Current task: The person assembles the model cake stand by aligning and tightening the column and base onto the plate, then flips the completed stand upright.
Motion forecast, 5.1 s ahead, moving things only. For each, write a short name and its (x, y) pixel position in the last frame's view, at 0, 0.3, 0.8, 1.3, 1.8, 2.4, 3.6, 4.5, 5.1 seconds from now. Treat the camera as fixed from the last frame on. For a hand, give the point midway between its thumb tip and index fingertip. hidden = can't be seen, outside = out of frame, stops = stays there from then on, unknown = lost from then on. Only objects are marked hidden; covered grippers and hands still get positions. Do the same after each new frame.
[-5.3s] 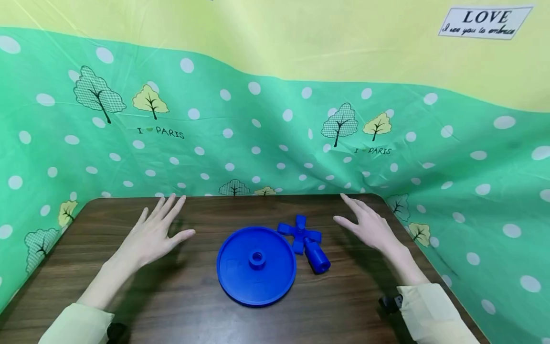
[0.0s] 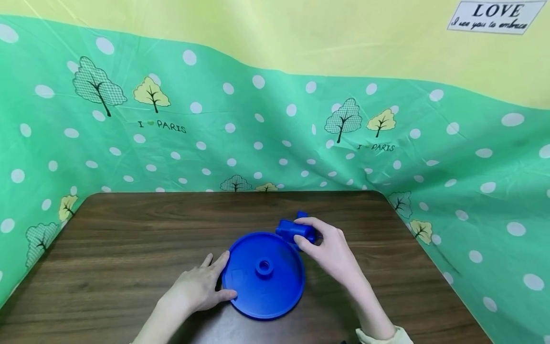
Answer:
round blue plate: (263, 275) (266, 279) stops
blue cylindrical column: (296, 232) (293, 234) (292, 242) (289, 249) (286, 255) (281, 259) (278, 261) (272, 265) (271, 264)
left hand: (240, 274) (242, 279) (246, 285) stops
right hand: (304, 230) (300, 233) (299, 240) (296, 248) (291, 252) (286, 253) (280, 255) (273, 255) (272, 258)

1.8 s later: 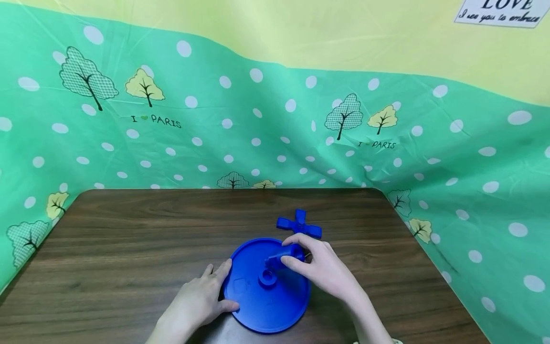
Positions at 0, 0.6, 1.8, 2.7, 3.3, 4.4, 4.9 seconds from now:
blue cylindrical column: (284, 257) (279, 261) (277, 263) (271, 268) stops
right hand: (289, 254) (285, 254) (278, 257) (271, 257) stops

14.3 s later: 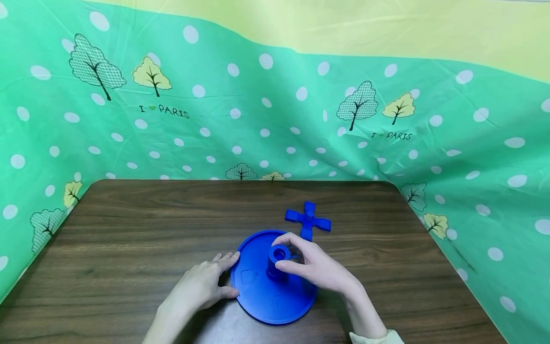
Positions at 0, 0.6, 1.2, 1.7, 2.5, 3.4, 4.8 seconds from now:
blue cross-shaped base: (308, 220) (308, 220) (308, 220) (308, 220) (307, 220) (308, 215) (325, 195)
right hand: (283, 255) (280, 257) (280, 254) (303, 230) (325, 215) (329, 217) (343, 183)

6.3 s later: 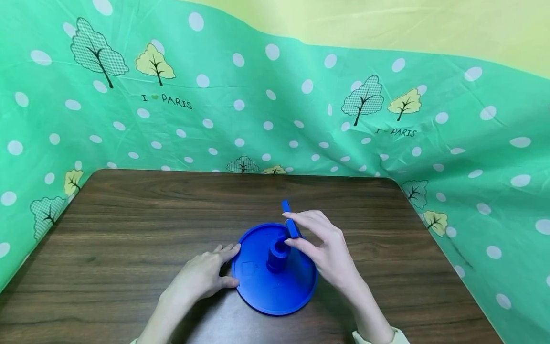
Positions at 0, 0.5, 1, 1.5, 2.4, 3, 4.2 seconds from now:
blue cross-shaped base: (290, 225) (284, 230) (277, 237) (279, 240) (282, 242) stops
right hand: (294, 229) (286, 241) (275, 259) (273, 266) (286, 245) (295, 248) (295, 246)

